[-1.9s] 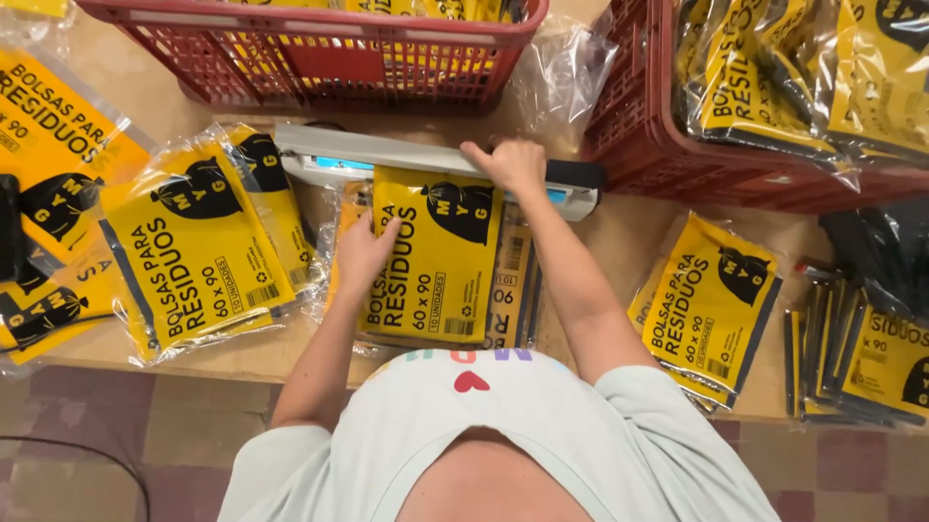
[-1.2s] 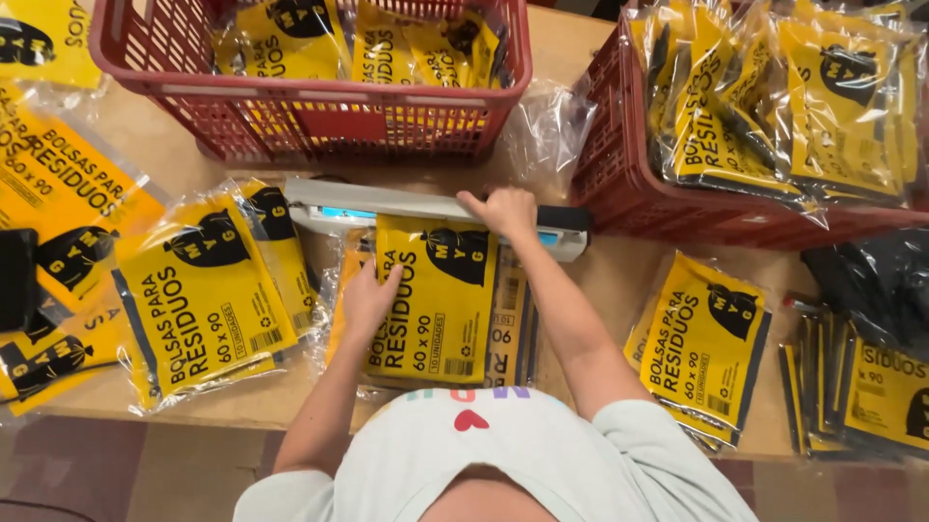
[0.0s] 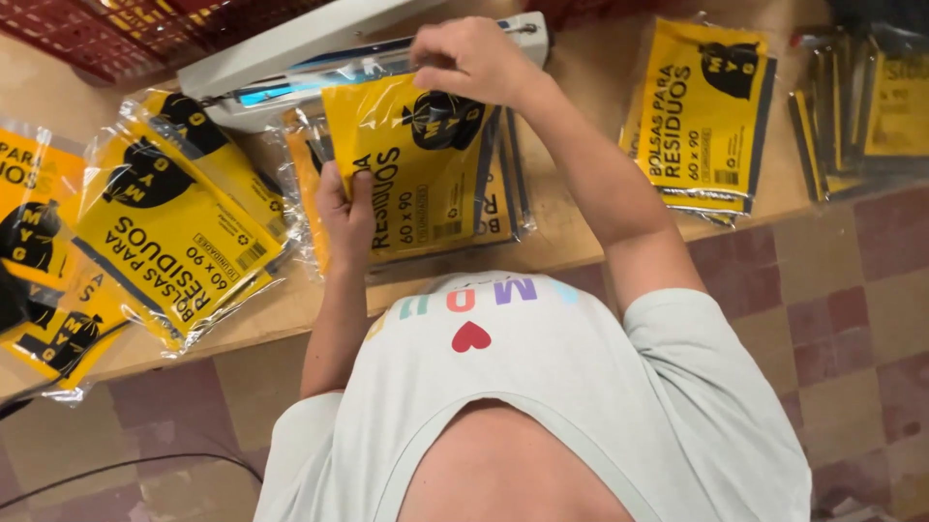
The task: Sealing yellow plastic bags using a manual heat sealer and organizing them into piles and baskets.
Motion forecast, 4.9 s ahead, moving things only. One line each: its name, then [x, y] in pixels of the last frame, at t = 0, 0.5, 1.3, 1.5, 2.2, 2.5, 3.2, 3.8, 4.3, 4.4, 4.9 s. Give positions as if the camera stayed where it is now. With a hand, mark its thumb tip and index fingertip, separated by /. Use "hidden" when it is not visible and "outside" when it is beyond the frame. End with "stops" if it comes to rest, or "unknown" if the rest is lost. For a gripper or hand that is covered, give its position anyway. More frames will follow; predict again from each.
yellow 60x90 garbage bag pack: [406, 162] [462, 192] [682, 79] [669, 83] [686, 98] stops
yellow 60x90 garbage bag pack: [174, 232] [174, 232] [174, 232] [174, 232] [153, 209] [78, 211] [396, 174] [386, 151] [388, 148] [388, 149] [390, 162]
left hand: [362, 170]/[364, 181] [399, 204]/[393, 225] [185, 222]/[175, 226] [117, 238]/[84, 261] [61, 204]/[77, 218] [101, 207]/[96, 221] [304, 151]/[300, 157] [281, 98]/[295, 107] [279, 91]/[295, 97] [276, 87]/[293, 98] [323, 131]/[325, 145]
right hand: [413, 73]/[417, 68] [606, 133]/[580, 124] [701, 120]/[750, 98] [685, 94]/[712, 78] [422, 144]/[416, 148] [345, 173]/[327, 142] [457, 78]/[455, 82] [442, 26]/[449, 33] outside outside/[410, 20] [370, 37]/[410, 42]

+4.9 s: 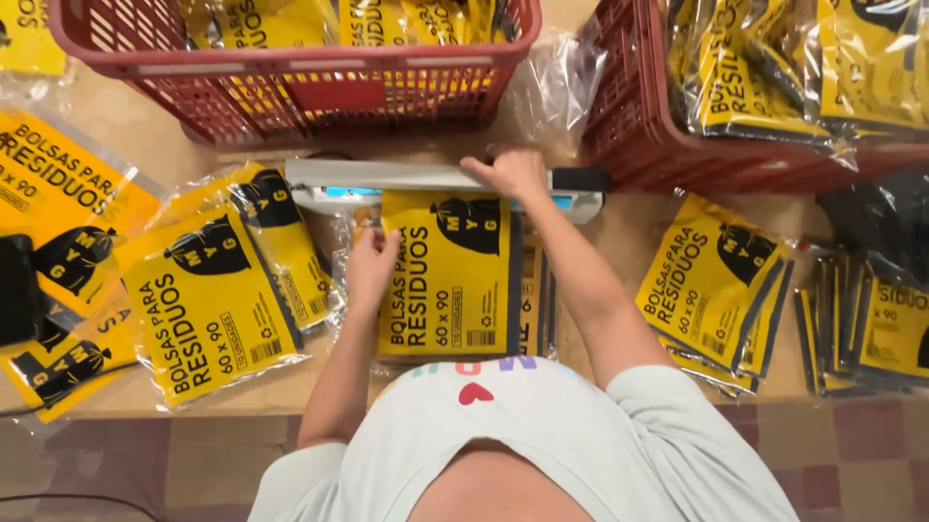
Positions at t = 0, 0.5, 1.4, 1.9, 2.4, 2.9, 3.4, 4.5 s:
white manual heat sealer with lever: [443, 183] [449, 179] [448, 174] [465, 194] [428, 217] stops
yellow 60x90 garbage bag pack: [447, 271] [449, 270] [451, 272] [459, 291] [504, 343] [596, 278] [702, 262] [671, 282]
yellow 60x90 garbage bag pack: [211, 304] [211, 304] [211, 304] [211, 304] [211, 304] [211, 304] [205, 308] [384, 334]
left hand: [399, 234]/[394, 243] [407, 234]/[399, 244] [416, 236]/[397, 228] [417, 278]/[412, 286] [442, 344]/[433, 345] [456, 312]/[452, 301] [184, 280]/[161, 283] [298, 368]/[280, 368]
right hand: [464, 169]/[491, 176] [459, 167]/[490, 172] [461, 159]/[491, 165] [499, 227]/[473, 179] [575, 300]/[591, 295] [671, 300]/[675, 285] [723, 304]/[785, 301] [459, 283]/[464, 248]

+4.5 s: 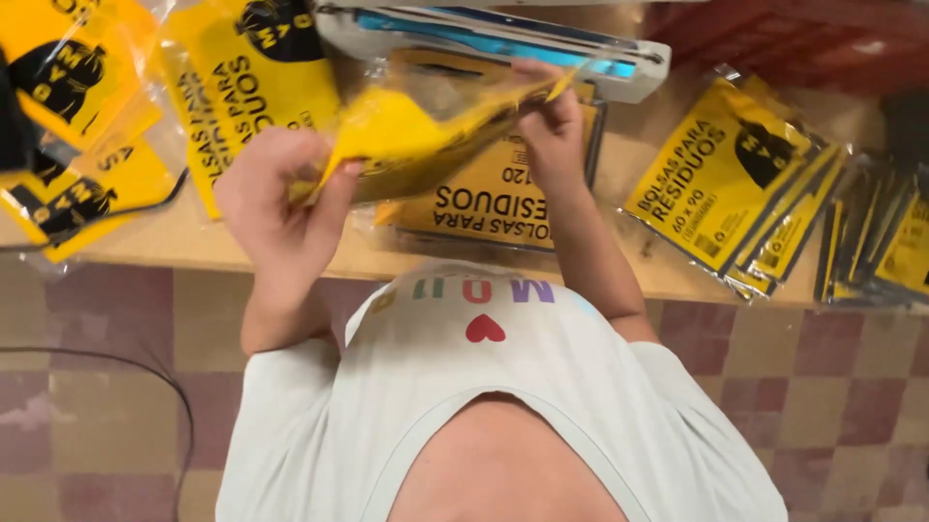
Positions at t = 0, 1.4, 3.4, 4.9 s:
yellow 60x90 garbage bag pack: [436, 138] [462, 128] [458, 117] [699, 156]
left hand: [348, 149]/[329, 143] [391, 37]/[398, 55] [445, 106]/[436, 103] [297, 138]/[293, 138]

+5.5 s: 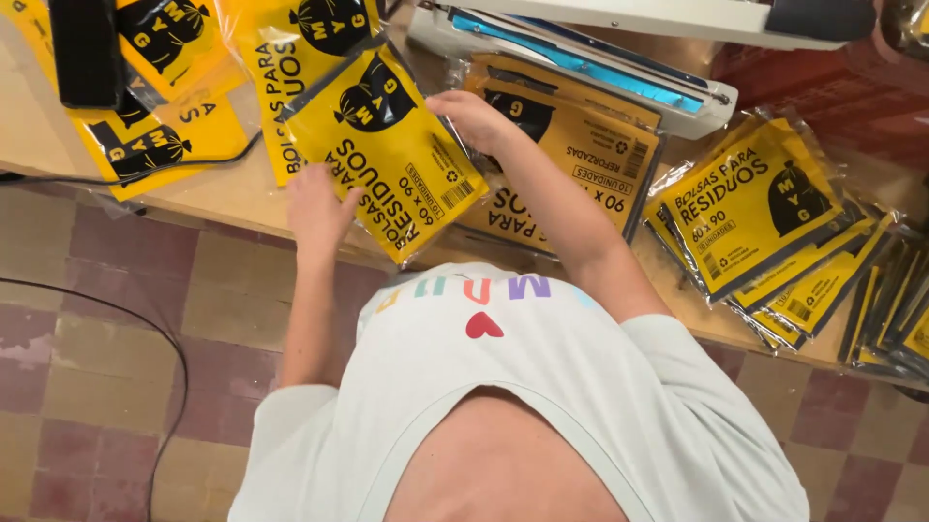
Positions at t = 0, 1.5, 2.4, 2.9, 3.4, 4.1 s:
white manual heat sealer with lever: [581, 46] [581, 46] [581, 46] [594, 21] [578, 46] [585, 49]
yellow 60x90 garbage bag pack: [385, 152] [572, 160] [566, 142] [563, 139] [577, 142] [579, 141]
left hand: [369, 189]/[344, 175] [514, 69]/[512, 70] [503, 46]/[506, 47] [509, 35]/[499, 37] [527, 61]/[510, 52] [536, 105]/[519, 98]
right hand: [421, 101]/[421, 107] [644, 114]/[640, 111] [655, 80]/[664, 86] outside/[637, 2] [602, 12]/[629, 38] [600, 20]/[628, 40]

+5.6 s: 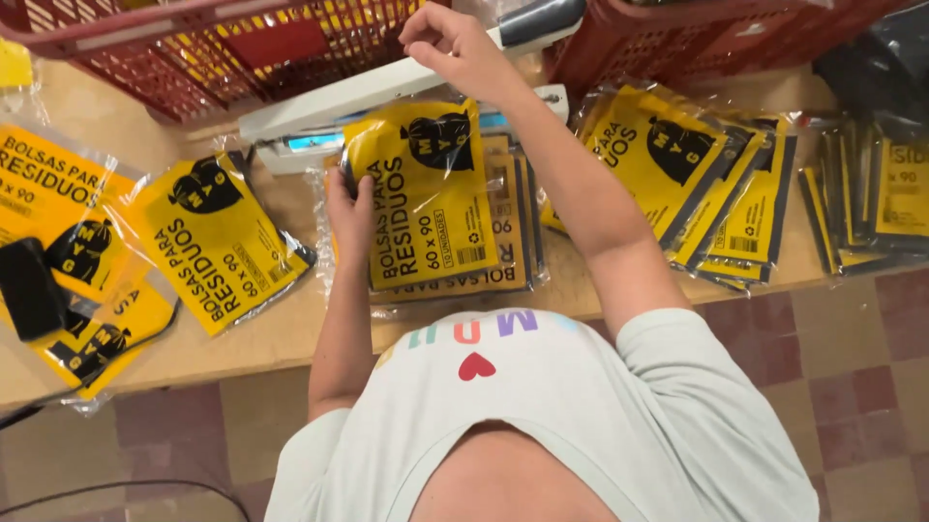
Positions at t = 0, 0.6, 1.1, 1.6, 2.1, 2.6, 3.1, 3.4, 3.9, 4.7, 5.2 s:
white manual heat sealer with lever: [406, 90] [385, 129] stops
yellow 60x90 garbage bag pack: [421, 191] [440, 209] [457, 241] [447, 253] [443, 245] [442, 250] [470, 230] [460, 236] [486, 210] [460, 206] [425, 222]
left hand: [366, 179]/[360, 187] [383, 198]/[381, 191] [381, 187]/[372, 164] [400, 141]/[391, 162] [251, 109]/[251, 147] [444, 171]/[424, 183] [346, 190]/[337, 199] [459, 171]/[455, 163] [343, 191]/[353, 192] [390, 183]/[384, 193] [342, 203]/[337, 217]
right hand: [410, 45]/[402, 44] [465, 153]/[473, 141] [471, 193]/[461, 184] [466, 190]/[464, 187] [474, 173]/[485, 158] [454, 162]/[446, 163] [515, 133]/[512, 130] [480, 137]/[475, 137] [527, 117]/[528, 109] [517, 108]/[519, 106] [459, 184]/[466, 163]

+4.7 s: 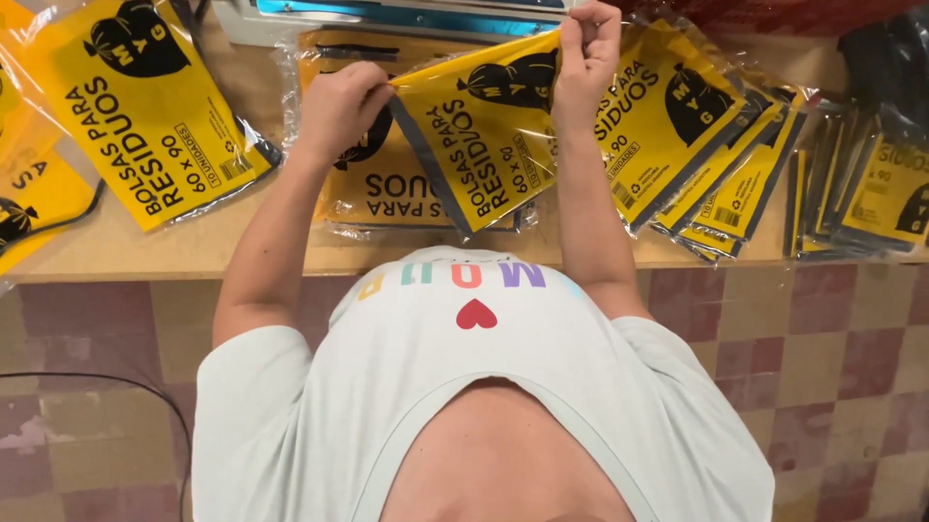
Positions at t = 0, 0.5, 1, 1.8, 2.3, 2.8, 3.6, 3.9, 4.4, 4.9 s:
yellow 60x90 garbage bag pack: [479, 130] [435, 140] [417, 149] [444, 150] [481, 154] [525, 155] [670, 150] [660, 167] stops
yellow 60x90 garbage bag pack: [145, 109] [145, 109] [145, 109] [145, 109] [145, 109] [145, 109] [145, 109] [128, 107] [33, 134] [379, 168]
left hand: [391, 87]/[382, 98] [330, 101]/[322, 117] outside/[38, 4] [348, 64]/[323, 74] unknown
right hand: [565, 21]/[568, 18] [472, 103]/[481, 79] [494, 147]/[501, 155] [495, 172]/[494, 157] [532, 172]/[533, 158] [581, 165]/[585, 149] [688, 146]/[723, 136] [534, 112]/[540, 93] [353, 148]/[348, 125] [465, 131]/[480, 89]

